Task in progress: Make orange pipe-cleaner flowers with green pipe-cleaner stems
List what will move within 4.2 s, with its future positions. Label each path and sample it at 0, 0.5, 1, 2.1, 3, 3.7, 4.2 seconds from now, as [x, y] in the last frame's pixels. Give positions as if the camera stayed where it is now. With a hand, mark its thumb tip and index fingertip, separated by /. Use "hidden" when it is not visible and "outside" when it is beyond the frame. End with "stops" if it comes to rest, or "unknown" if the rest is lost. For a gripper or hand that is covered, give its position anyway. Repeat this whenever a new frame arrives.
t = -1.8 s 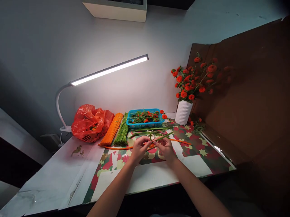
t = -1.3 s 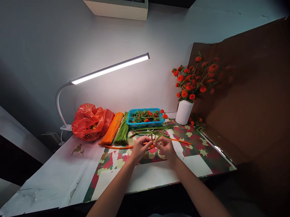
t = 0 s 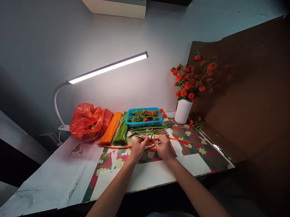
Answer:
left hand: [149, 138]/[149, 140] [151, 139]/[149, 141] [151, 140]/[150, 141] [150, 145]/[151, 148] [150, 139]/[149, 143] [151, 142]/[147, 147] [152, 144]/[154, 146]

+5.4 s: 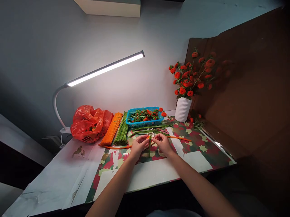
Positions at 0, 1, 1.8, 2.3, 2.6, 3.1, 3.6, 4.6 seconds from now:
right hand: [152, 138]/[155, 139] [149, 145]/[148, 143] [151, 140]/[150, 142] [151, 139]/[153, 139] [152, 137]/[153, 137] [152, 137]/[153, 137] [152, 138]/[151, 138] [153, 140]/[150, 139]

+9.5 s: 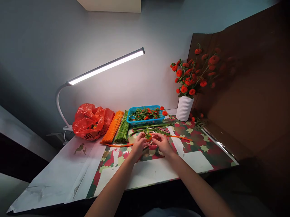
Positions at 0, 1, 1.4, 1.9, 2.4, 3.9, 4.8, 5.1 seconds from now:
right hand: [151, 139]/[150, 135] [154, 137]/[155, 139] [154, 137]/[155, 138] [155, 137]/[152, 137] [154, 139]/[150, 139] [155, 140]/[151, 140] [153, 138]/[154, 138] [151, 139]/[153, 139]

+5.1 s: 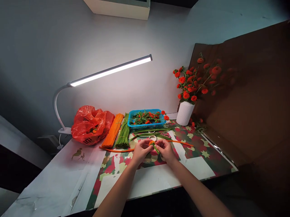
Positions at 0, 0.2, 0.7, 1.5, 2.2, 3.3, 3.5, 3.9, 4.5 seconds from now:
left hand: [154, 145]/[152, 141] [154, 147]/[155, 143] [154, 146]/[154, 143] [154, 148]/[156, 146] [152, 144]/[152, 141] [155, 147]/[157, 146] [155, 148]/[158, 147] [155, 146]/[154, 141] [158, 149]/[157, 142]

